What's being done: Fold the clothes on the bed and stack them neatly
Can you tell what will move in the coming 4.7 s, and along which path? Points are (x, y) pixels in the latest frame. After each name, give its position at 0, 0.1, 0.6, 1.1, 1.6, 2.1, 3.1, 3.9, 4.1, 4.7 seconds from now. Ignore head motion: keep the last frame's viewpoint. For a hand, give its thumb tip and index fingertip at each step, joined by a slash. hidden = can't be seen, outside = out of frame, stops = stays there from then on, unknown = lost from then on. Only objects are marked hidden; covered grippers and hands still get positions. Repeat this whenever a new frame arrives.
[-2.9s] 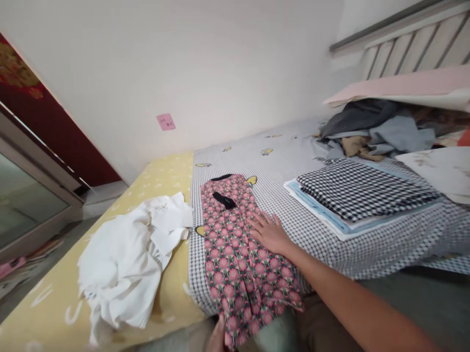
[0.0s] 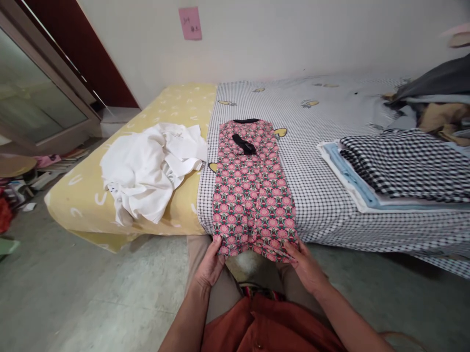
pink floral shirt with black trim: (253, 190) (252, 191) (251, 198) (255, 206) (252, 171) (247, 164) stops
left hand: (220, 237)/(227, 231) (220, 237)/(227, 232) (219, 242)/(227, 236) (225, 243)/(235, 245) (232, 188)/(242, 196) (215, 170)/(217, 170) (210, 181)/(210, 190) (232, 179)/(228, 169) (225, 181)/(219, 171) (199, 191)/(202, 191)
right hand: (285, 241)/(279, 228) (285, 242)/(277, 230) (286, 246)/(277, 243) (299, 240)/(291, 246) (287, 184)/(285, 188) (284, 162)/(269, 164) (261, 175)/(256, 166) (264, 168)/(258, 153) (244, 179)/(242, 166) (245, 179)/(246, 167)

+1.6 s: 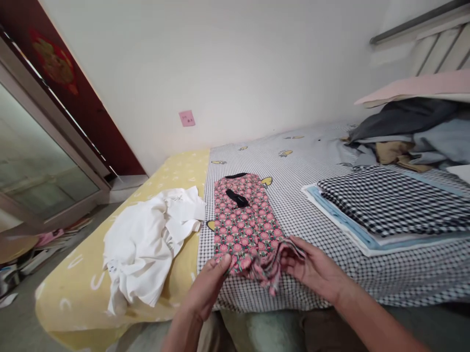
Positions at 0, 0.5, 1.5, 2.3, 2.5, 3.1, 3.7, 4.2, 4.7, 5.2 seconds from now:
pink floral shirt with black trim: (247, 231) (244, 220) stops
left hand: (230, 253)/(243, 258) (215, 229)/(217, 228) (212, 240)/(213, 250) (234, 235)/(229, 224) (227, 238)/(220, 227) (202, 254)/(205, 253) (217, 236)/(217, 241) (206, 237)/(201, 235) (236, 235)/(234, 222) (236, 233)/(234, 221)
right hand: (283, 238)/(283, 243) (277, 213)/(264, 215) (261, 226)/(255, 217) (260, 221)/(252, 207) (245, 233)/(241, 220) (246, 233)/(245, 219) (246, 232)/(245, 218) (246, 231)/(244, 218) (245, 232)/(244, 217) (256, 241)/(252, 225)

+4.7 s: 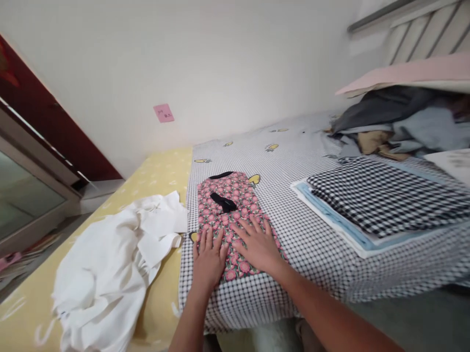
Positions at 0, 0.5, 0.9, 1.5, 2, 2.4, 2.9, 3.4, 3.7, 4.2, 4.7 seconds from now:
right hand: (234, 242)/(232, 225) (247, 253)/(241, 234) (247, 226)/(243, 214) (254, 240)/(246, 226) (235, 286)/(225, 257) (258, 253)/(247, 239) (265, 214)/(258, 205) (267, 213)/(264, 210) (264, 207)/(265, 212) (265, 209)/(263, 214) (286, 202)/(277, 192)

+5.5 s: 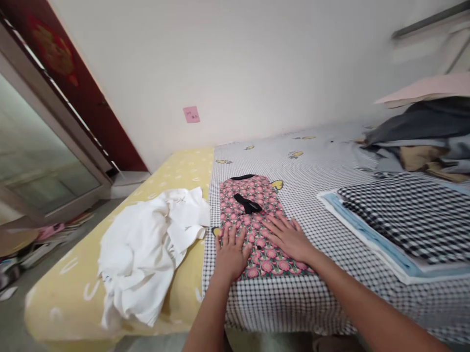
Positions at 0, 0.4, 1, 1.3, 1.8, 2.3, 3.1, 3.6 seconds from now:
left hand: (248, 245)/(244, 229) (242, 244)/(244, 231) (233, 248)/(237, 237) (228, 248)/(232, 238) (232, 271)/(231, 252) (235, 286)/(233, 262) (231, 284)/(227, 257) (219, 265)/(220, 236)
right hand: (266, 236)/(260, 221) (274, 243)/(267, 227) (279, 240)/(270, 227) (288, 235)/(278, 222) (294, 257)/(285, 238) (297, 286)/(286, 263) (301, 283)/(290, 258) (299, 240)/(293, 217)

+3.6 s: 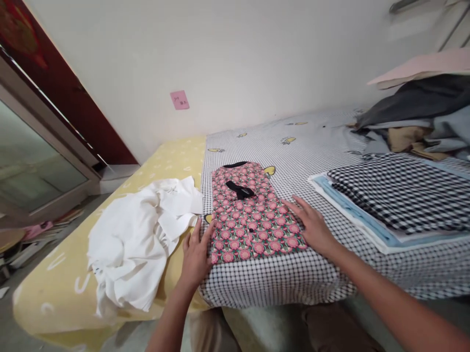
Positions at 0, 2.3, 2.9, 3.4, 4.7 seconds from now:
left hand: (212, 251)/(213, 223) (206, 204)/(218, 211) (195, 210)/(204, 206) (194, 210)/(206, 205) (242, 221)/(241, 208)
right hand: (290, 222)/(284, 200) (263, 199)/(262, 203) (265, 183)/(264, 170) (253, 206)/(251, 197) (274, 226)/(270, 212)

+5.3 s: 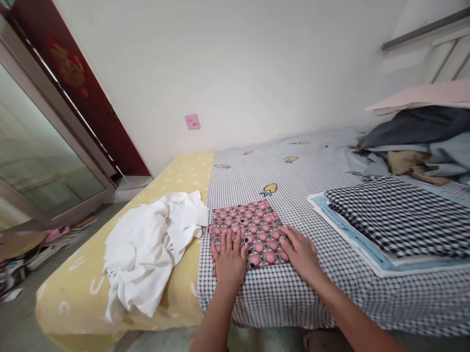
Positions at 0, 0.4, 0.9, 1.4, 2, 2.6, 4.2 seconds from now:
pink floral shirt with black trim: (248, 236) (248, 236) (248, 236) (248, 236) (248, 236) (248, 236) (247, 215)
left hand: (244, 245)/(240, 231) (245, 245)/(240, 232) (245, 245)/(236, 230) (240, 241)/(233, 228) (230, 222)/(224, 214) (225, 246)/(218, 232) (219, 261)/(211, 245)
right hand: (281, 237)/(277, 227) (241, 231)/(239, 218) (250, 232)/(247, 219) (265, 237)/(263, 224) (265, 238)/(263, 225) (271, 241)/(266, 227) (252, 218)/(246, 211)

